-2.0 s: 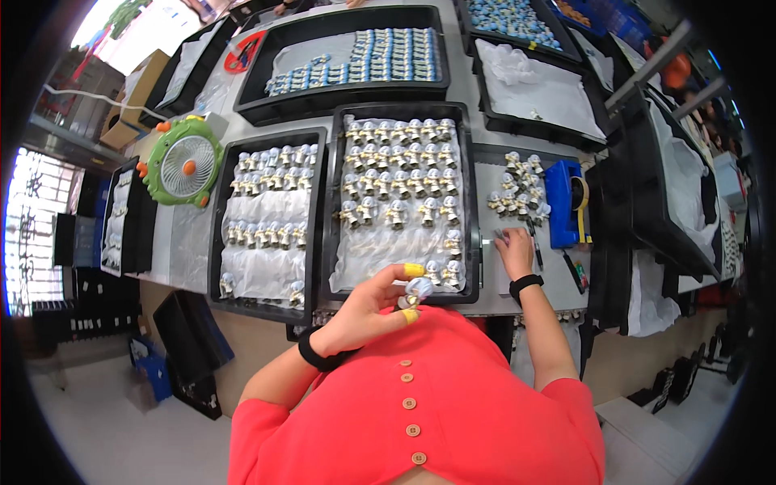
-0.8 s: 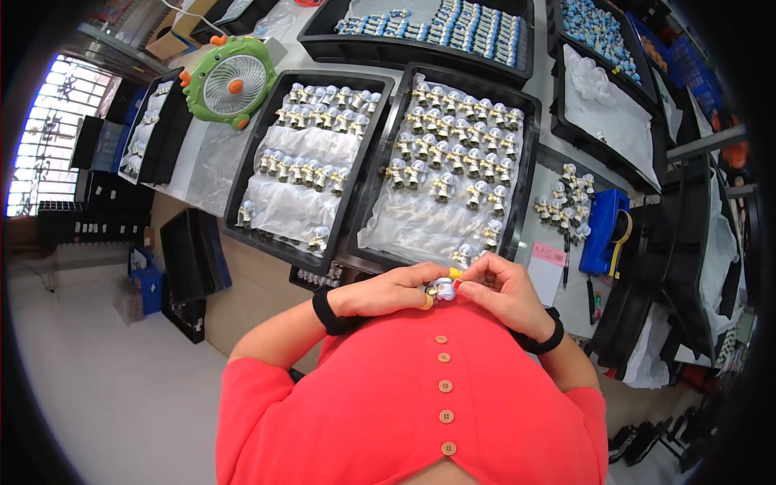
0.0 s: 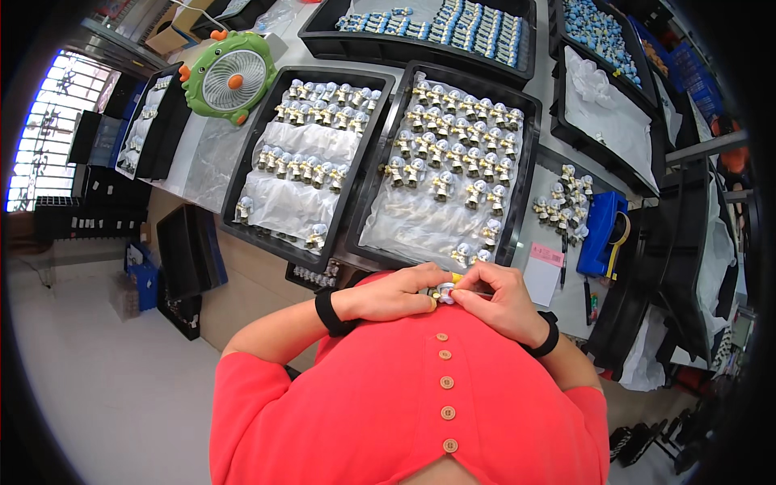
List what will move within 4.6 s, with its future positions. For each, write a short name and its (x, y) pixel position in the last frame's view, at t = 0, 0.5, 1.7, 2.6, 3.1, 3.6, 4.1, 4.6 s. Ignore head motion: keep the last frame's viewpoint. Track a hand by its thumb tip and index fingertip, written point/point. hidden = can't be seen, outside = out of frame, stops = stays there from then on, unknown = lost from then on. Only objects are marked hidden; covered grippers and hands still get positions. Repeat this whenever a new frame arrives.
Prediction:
small metal blade: (462, 290) (463, 291) hidden hidden hidden hidden (479, 277) hidden
left hand: (427, 307)/(457, 285) (427, 308)/(456, 286) (445, 313)/(450, 291) (446, 314)/(452, 290) (444, 314)/(453, 291) stops
right hand: (461, 293)/(465, 291) (461, 294)/(466, 292) (464, 299)/(467, 289) (465, 300)/(466, 295) (463, 297)/(466, 295) (456, 301)/(458, 300) (481, 283)/(482, 273) (467, 298)/(468, 290)

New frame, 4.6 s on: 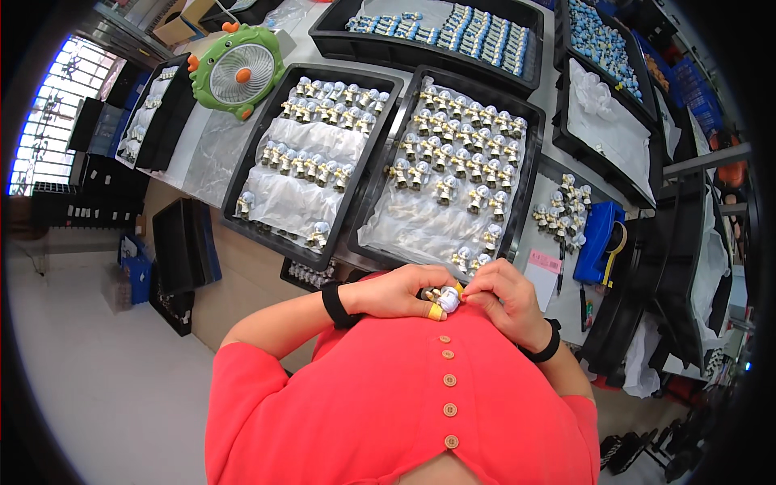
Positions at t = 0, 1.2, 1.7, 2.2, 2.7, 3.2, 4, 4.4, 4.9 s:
white and gold figurine with pale blue hair: (445, 298) (443, 304) (445, 304) (445, 303) (446, 304) (439, 273) (435, 262) (437, 259) (433, 248)
small metal blade: hidden hidden hidden hidden hidden (488, 256) (475, 242) (475, 244) (474, 233)
left hand: (442, 319)/(457, 298) (440, 324)/(456, 302) (441, 323)/(457, 301) (441, 321)/(459, 299) (442, 322)/(455, 301) (446, 292)/(452, 263) (448, 276)/(436, 243) (450, 276)/(438, 242) (440, 267)/(439, 231)
right hand: (470, 299)/(472, 291) (463, 306)/(462, 305) (463, 306)/(462, 305) (465, 306)/(463, 306) (468, 301)/(470, 298) (493, 259)/(491, 251) (457, 240)/(451, 239) (457, 247)/(451, 243) (473, 242)/(468, 230)

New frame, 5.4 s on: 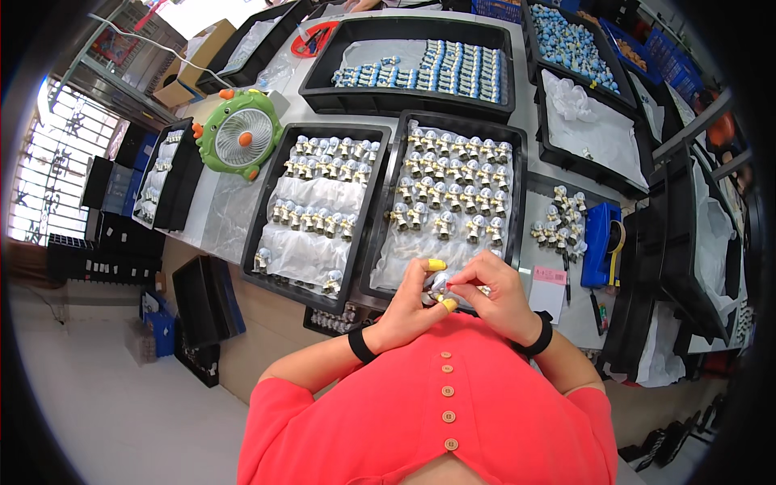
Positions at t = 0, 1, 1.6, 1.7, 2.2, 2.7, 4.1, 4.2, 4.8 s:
white and gold figurine with pale blue hair: (439, 286) (435, 270) (432, 262) (434, 260) (427, 261) (397, 272) (272, 256) (274, 256) (280, 252)
small metal blade: (451, 286) hidden (523, 270) stops
left hand: (450, 300)/(439, 266) (448, 282)/(447, 250) (417, 244)/(446, 237) (418, 242)/(447, 237) (413, 237)/(450, 243) (398, 248)/(434, 250) (281, 260)/(278, 250) (282, 260)/(280, 250) (291, 257)/(285, 243)
right hand: (462, 284)/(463, 279) (524, 253)/(529, 243) (434, 297)/(448, 241) (432, 293)/(448, 239) (428, 294)/(445, 237) (418, 306)/(425, 246) unknown

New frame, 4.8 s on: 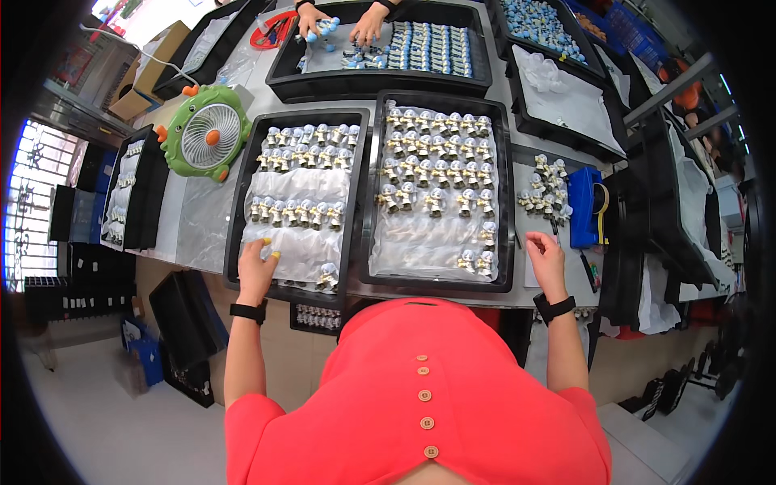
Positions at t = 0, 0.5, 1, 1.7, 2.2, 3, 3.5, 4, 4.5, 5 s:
white and gold figurine with pale blue hair: (267, 252) (258, 269) stops
white and gold figurine with pale blue hair: (466, 261) (469, 258) (467, 268) (455, 276) (452, 279) (458, 276) (453, 274) (455, 275) (455, 275) (395, 270)
left hand: (276, 256)/(268, 242) (420, 266)/(422, 250) (455, 276)/(457, 239) (448, 292)/(439, 240) (452, 297)/(434, 240) (437, 276)/(436, 242) (425, 255)/(454, 248) (424, 254)/(449, 242) (425, 253)/(448, 242) (395, 264)/(400, 239)
right hand: (527, 243)/(526, 235) (467, 268)/(469, 250) (464, 283)/(474, 249) (451, 308)/(456, 248) (447, 309)/(453, 254) (451, 299)/(462, 243) (437, 301)/(456, 225) (443, 308)/(451, 233) (444, 309)/(449, 237) (448, 302)/(447, 250)

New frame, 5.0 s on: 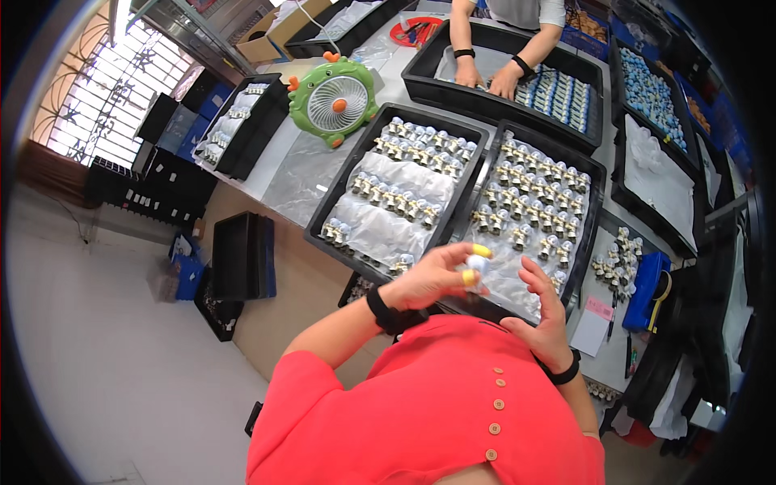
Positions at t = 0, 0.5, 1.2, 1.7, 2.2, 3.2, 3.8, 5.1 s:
white and gold figurine with pale blue hair: (477, 270) (355, 233) (354, 242) stops
white and gold figurine with pale blue hair: (543, 309) (543, 309) (543, 309) (550, 293) (543, 295) (527, 295) (523, 297) (521, 298)
left hand: (473, 271)/(483, 253) (358, 235)/(354, 220) (357, 243)/(353, 222) (485, 289)/(495, 268) (525, 303)/(537, 272) (506, 299)/(513, 272) (502, 290)/(512, 275) (502, 284)/(519, 280)
right hand: (505, 323)/(521, 275) (508, 314)/(512, 287) (557, 302)/(561, 289) (547, 305)/(551, 283) (529, 319)/(556, 271) (508, 328)/(533, 280) (507, 328)/(529, 280) (500, 322)/(528, 277)

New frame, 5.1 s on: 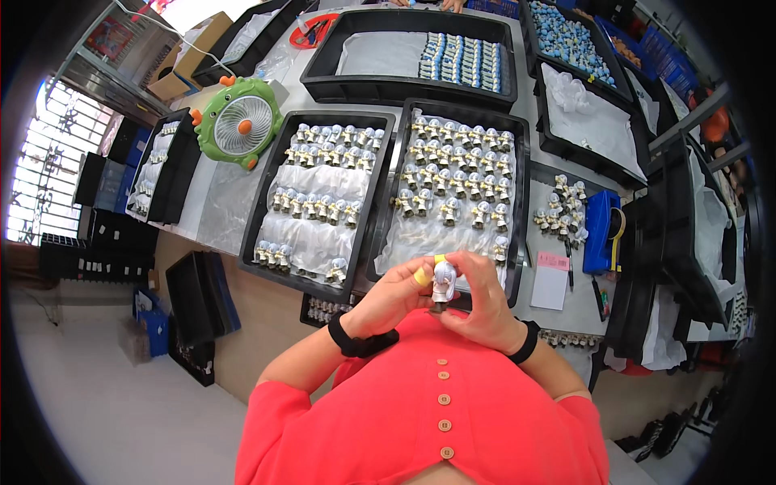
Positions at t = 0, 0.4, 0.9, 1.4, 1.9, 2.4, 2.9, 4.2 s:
white and gold figurine with pale blue hair: (443, 284) (441, 289) (438, 284) (427, 277) (417, 274) (313, 244) (299, 249) (297, 247)
left hand: (431, 268)/(450, 259) (430, 273)/(452, 247) (424, 259)/(456, 251) (416, 265)/(437, 247) (429, 292)/(423, 255) (326, 253)/(318, 239) (298, 252)/(298, 240) (303, 256)/(303, 252)
right hand: (441, 307)/(454, 257) (430, 315)/(462, 251) (425, 321)/(460, 240) (429, 311)/(433, 251) (423, 301)/(427, 251) (425, 290)/(422, 256) (431, 292)/(427, 267) (435, 294)/(431, 274)

